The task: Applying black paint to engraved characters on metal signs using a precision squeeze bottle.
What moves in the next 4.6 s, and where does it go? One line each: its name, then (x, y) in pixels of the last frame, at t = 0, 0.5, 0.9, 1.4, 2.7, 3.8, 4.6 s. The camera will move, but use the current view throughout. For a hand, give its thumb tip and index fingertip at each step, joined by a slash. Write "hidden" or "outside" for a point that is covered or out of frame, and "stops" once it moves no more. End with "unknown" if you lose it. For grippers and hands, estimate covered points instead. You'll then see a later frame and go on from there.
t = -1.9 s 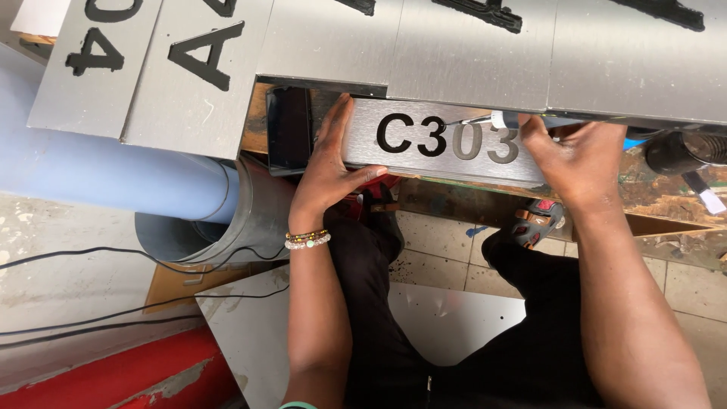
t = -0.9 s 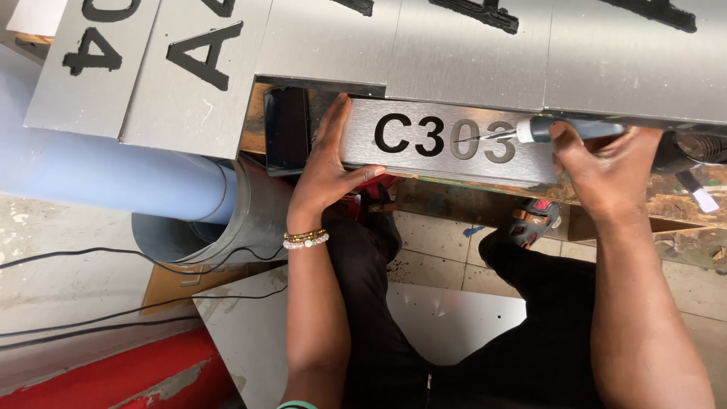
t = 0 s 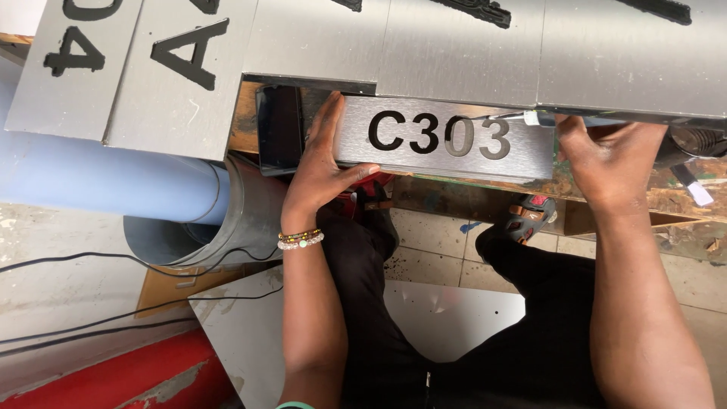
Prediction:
black paint squeeze bottle: (582, 118) (589, 128) (589, 137) (586, 146) (561, 135) (606, 132) (621, 129)
right hand: (568, 120)/(567, 141) (572, 121)/(587, 151) (570, 134)/(590, 146) (567, 148)/(581, 135) (541, 134)/(578, 158) (585, 124)/(618, 152) (598, 117)/(610, 159)

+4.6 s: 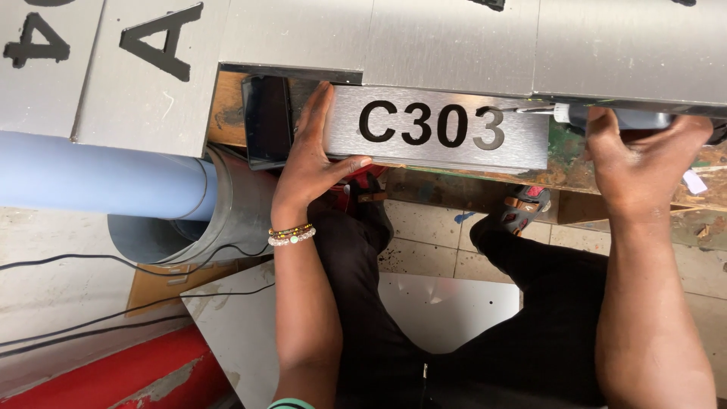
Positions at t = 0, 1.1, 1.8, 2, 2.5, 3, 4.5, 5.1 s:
C303 metal sign: (435, 126) (435, 126) (435, 126) (436, 126) (435, 127) (435, 127) (430, 132) (427, 143)
black paint squeeze bottle: (618, 117) (635, 134) (622, 147) (607, 145) (607, 145) (641, 140) (571, 131) (588, 130)
left hand: (370, 157)/(330, 86) (369, 158)/(329, 87) (370, 158)/(329, 87) (369, 158)/(330, 86) (369, 159)/(330, 87) (369, 158)/(330, 87) (351, 180)/(322, 99) (350, 204)/(326, 124)
right hand: (594, 104)/(606, 147) (615, 130)/(640, 128) (597, 143)/(620, 130) (584, 140)/(608, 128) (584, 140)/(607, 130) (618, 140)/(648, 125) (557, 140)/(592, 118) (573, 139)/(614, 125)

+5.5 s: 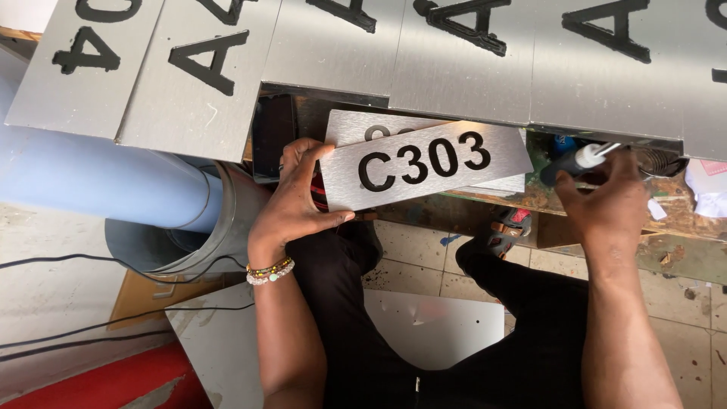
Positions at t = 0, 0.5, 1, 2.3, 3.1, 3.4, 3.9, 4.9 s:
C303 metal sign: (426, 164) (425, 155) (426, 151) (697, 332) hidden outside outside outside
left hand: (353, 219)/(334, 149) (350, 201)/(318, 142) (346, 187)/(321, 154) (493, 317)/(471, 261) outside outside outside outside
right hand: (563, 176)/(595, 164) (548, 183)/(575, 179) (514, 197)/(521, 175) outside unknown

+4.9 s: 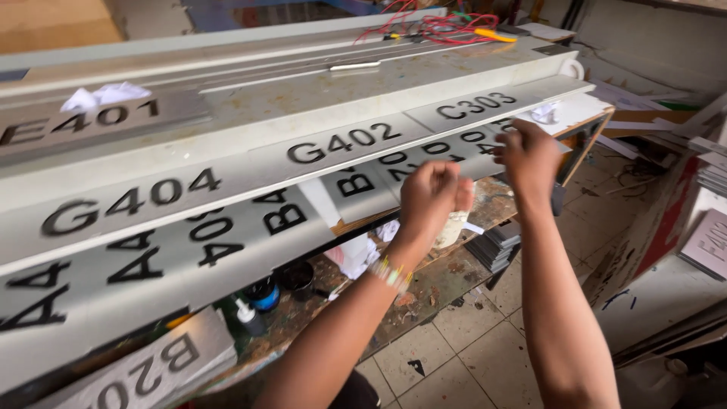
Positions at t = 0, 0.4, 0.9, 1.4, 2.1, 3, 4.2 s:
stack of metal signs with E401 on top: (89, 123) (89, 123) hidden hidden (119, 125) (122, 145) (453, 401)
left hand: (448, 175)/(455, 174) (218, 403)/(224, 389) outside outside outside outside outside/(345, 401)
right hand: (513, 136)/(510, 126) (335, 339)/(325, 340) (253, 342)/(240, 341) (189, 394)/(176, 391) (199, 79)/(228, 86) (225, 123)/(229, 112) outside

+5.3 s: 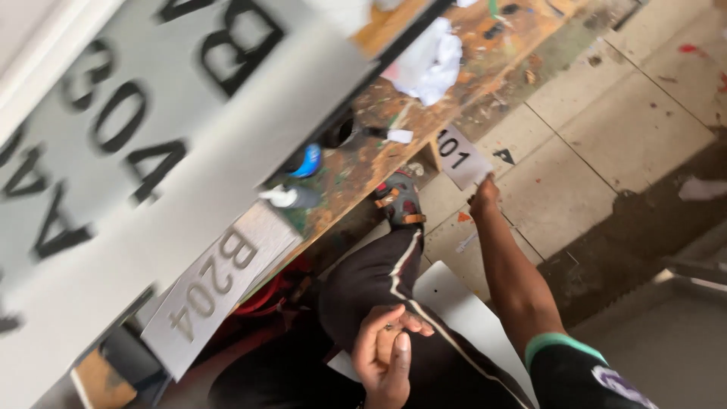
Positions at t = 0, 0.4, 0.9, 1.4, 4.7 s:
black paint squeeze bottle: (293, 198) (293, 198) (293, 198) (240, 234) hidden
B204 metal sign: (216, 286) (216, 286) (206, 275) (205, 278) (205, 284)
left hand: (402, 337)/(402, 311) (237, 380)/(235, 358) (184, 354)/(111, 330) (180, 349)/(115, 328) (325, 303)/(331, 263)
right hand: (493, 169)/(482, 182) (375, 197)/(375, 189) (314, 191)/(326, 165) (249, 240)/(249, 228) outside

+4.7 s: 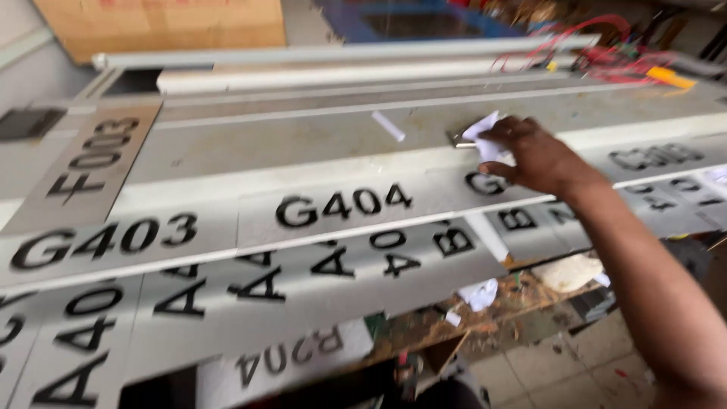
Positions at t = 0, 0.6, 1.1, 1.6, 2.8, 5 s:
black paint squeeze bottle: hidden outside outside outside outside (401, 393)
crumpled white tissue with metal hinge: (482, 136) (475, 175) (462, 171) (545, 156) (493, 401) hidden
left hand: outside/(386, 395) outside outside outside outside outside
right hand: (486, 166)/(481, 138) (477, 189)/(463, 173) (479, 177)/(466, 162) (541, 147)/(549, 142) (507, 391)/(511, 399) (422, 392)/(406, 377)

